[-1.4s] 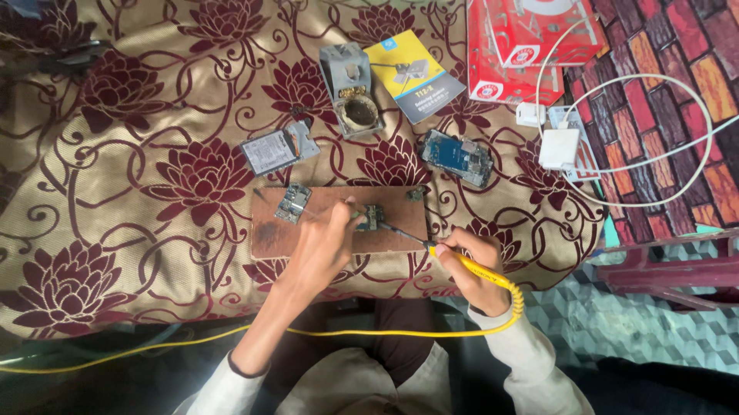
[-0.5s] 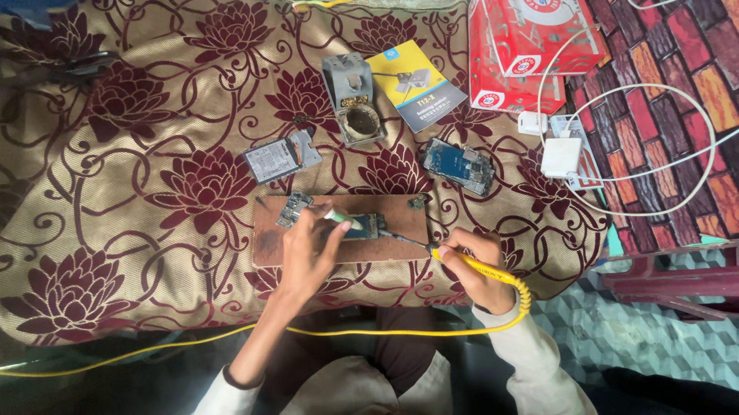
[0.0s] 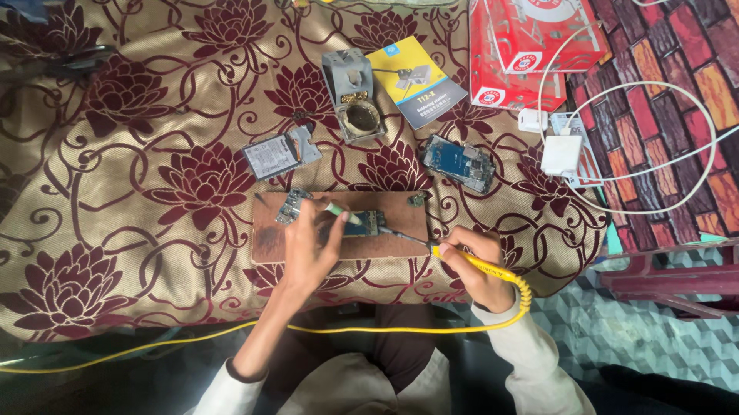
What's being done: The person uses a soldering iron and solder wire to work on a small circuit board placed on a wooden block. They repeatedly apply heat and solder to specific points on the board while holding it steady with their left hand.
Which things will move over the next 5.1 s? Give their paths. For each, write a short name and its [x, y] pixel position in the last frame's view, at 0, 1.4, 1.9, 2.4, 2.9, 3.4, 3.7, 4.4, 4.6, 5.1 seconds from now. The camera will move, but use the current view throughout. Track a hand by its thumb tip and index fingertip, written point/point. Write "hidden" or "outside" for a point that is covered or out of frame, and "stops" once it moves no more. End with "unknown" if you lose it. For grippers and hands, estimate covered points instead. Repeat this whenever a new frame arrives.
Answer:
yellow soldering iron: [440, 251] [440, 248] [441, 248] [446, 243] [447, 241] stops
green and white precision screwdriver: [334, 209] [322, 228] [319, 227] [323, 215] [325, 209] [325, 209] [324, 209] [319, 217] [318, 223] [325, 225]
left hand: [343, 215]/[328, 209] [329, 231]/[312, 222] [325, 228]/[308, 224] [332, 217]/[311, 212] [334, 212]/[314, 203] [333, 212]/[314, 212] [331, 210]/[314, 210] [329, 218]/[306, 214] [330, 223]/[321, 221] [328, 225]/[332, 217]
right hand: [443, 249]/[448, 256] [444, 248]/[448, 255] [445, 250]/[446, 256] [450, 241]/[457, 251] [453, 239]/[459, 249] [451, 237]/[457, 249] [453, 237]/[458, 249] [454, 237]/[459, 248] [455, 235]/[463, 249] [458, 232]/[465, 245]

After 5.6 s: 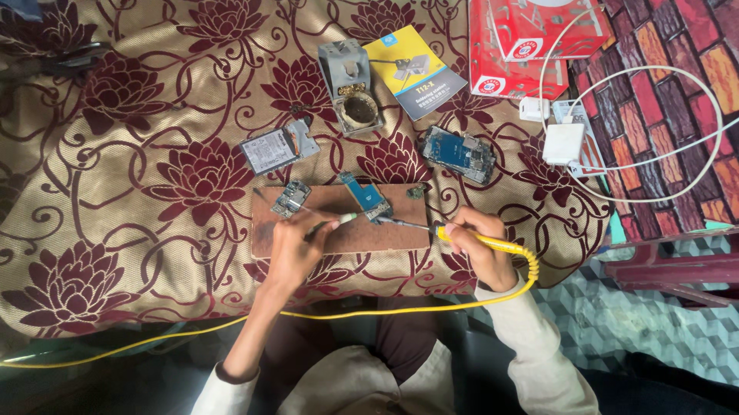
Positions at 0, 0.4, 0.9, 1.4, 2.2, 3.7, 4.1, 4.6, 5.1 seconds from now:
green and white precision screwdriver: [331, 225] [332, 226] [330, 230] [331, 222] [332, 214] [355, 211] stops
small blue circuit board: [366, 197] [363, 202] [361, 211] stops
left hand: [333, 224]/[334, 217] [328, 228]/[333, 221] [324, 232]/[331, 224] [332, 227]/[332, 219] [340, 221]/[327, 191] [351, 217]/[341, 215] [353, 216]/[344, 216] [363, 220]/[347, 209] [363, 219]/[343, 221]

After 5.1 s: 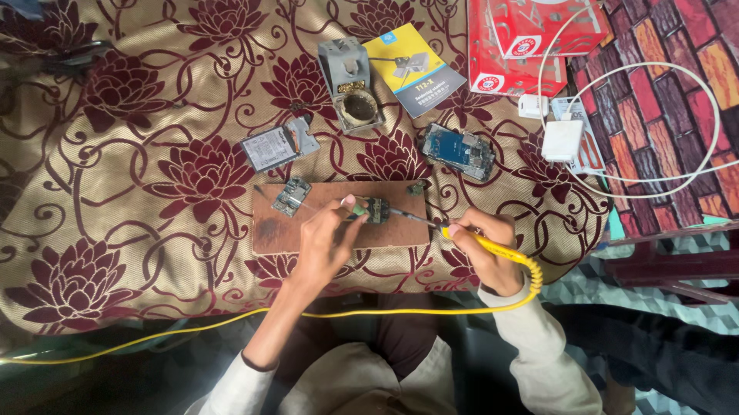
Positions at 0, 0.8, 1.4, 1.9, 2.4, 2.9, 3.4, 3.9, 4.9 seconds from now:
yellow soldering iron: [450, 233] [426, 232] [441, 226] stops
small blue circuit board: [365, 210] [362, 209] [362, 211] [366, 212] [367, 238] [366, 219] [369, 204] [367, 210] [366, 211]
left hand: [364, 217]/[344, 218] [363, 219]/[351, 203] [362, 219]/[350, 205] [362, 218]/[349, 205] [368, 219]/[346, 218] [362, 218]/[347, 204] [356, 219]/[343, 205] stops
right hand: [453, 229]/[458, 236] [421, 233]/[433, 239] [443, 222]/[452, 232] [450, 220]/[459, 233] [440, 222]/[450, 231] [444, 227]/[455, 237] [446, 228]/[451, 235] stops

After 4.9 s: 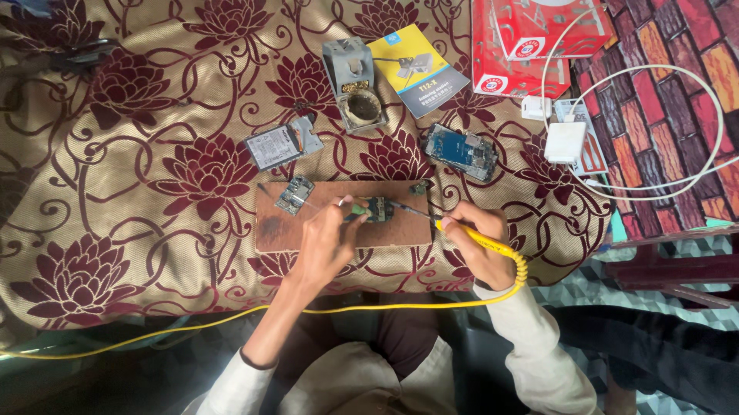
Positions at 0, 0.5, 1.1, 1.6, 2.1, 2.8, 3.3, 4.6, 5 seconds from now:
left hand: [358, 218]/[345, 209] [360, 218]/[346, 210] [361, 217]/[347, 208] [361, 219]/[348, 206] [358, 217]/[346, 205] [360, 218]/[347, 205] [365, 217]/[350, 206] [366, 220]/[355, 202] [367, 220]/[357, 194]

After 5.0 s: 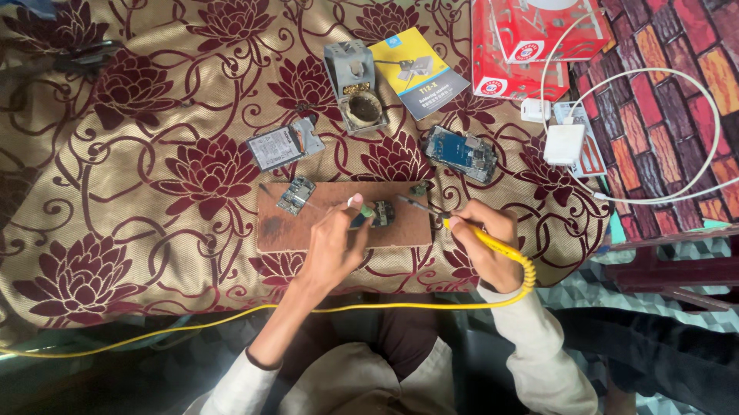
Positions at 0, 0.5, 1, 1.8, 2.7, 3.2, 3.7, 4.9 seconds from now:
yellow soldering iron: [451, 225] [445, 239] [443, 238] [446, 237] [439, 239] stops
right hand: [453, 220]/[460, 228] [445, 238]/[448, 236] [443, 235]/[454, 243] [446, 231]/[457, 244] [439, 237]/[447, 246] stops

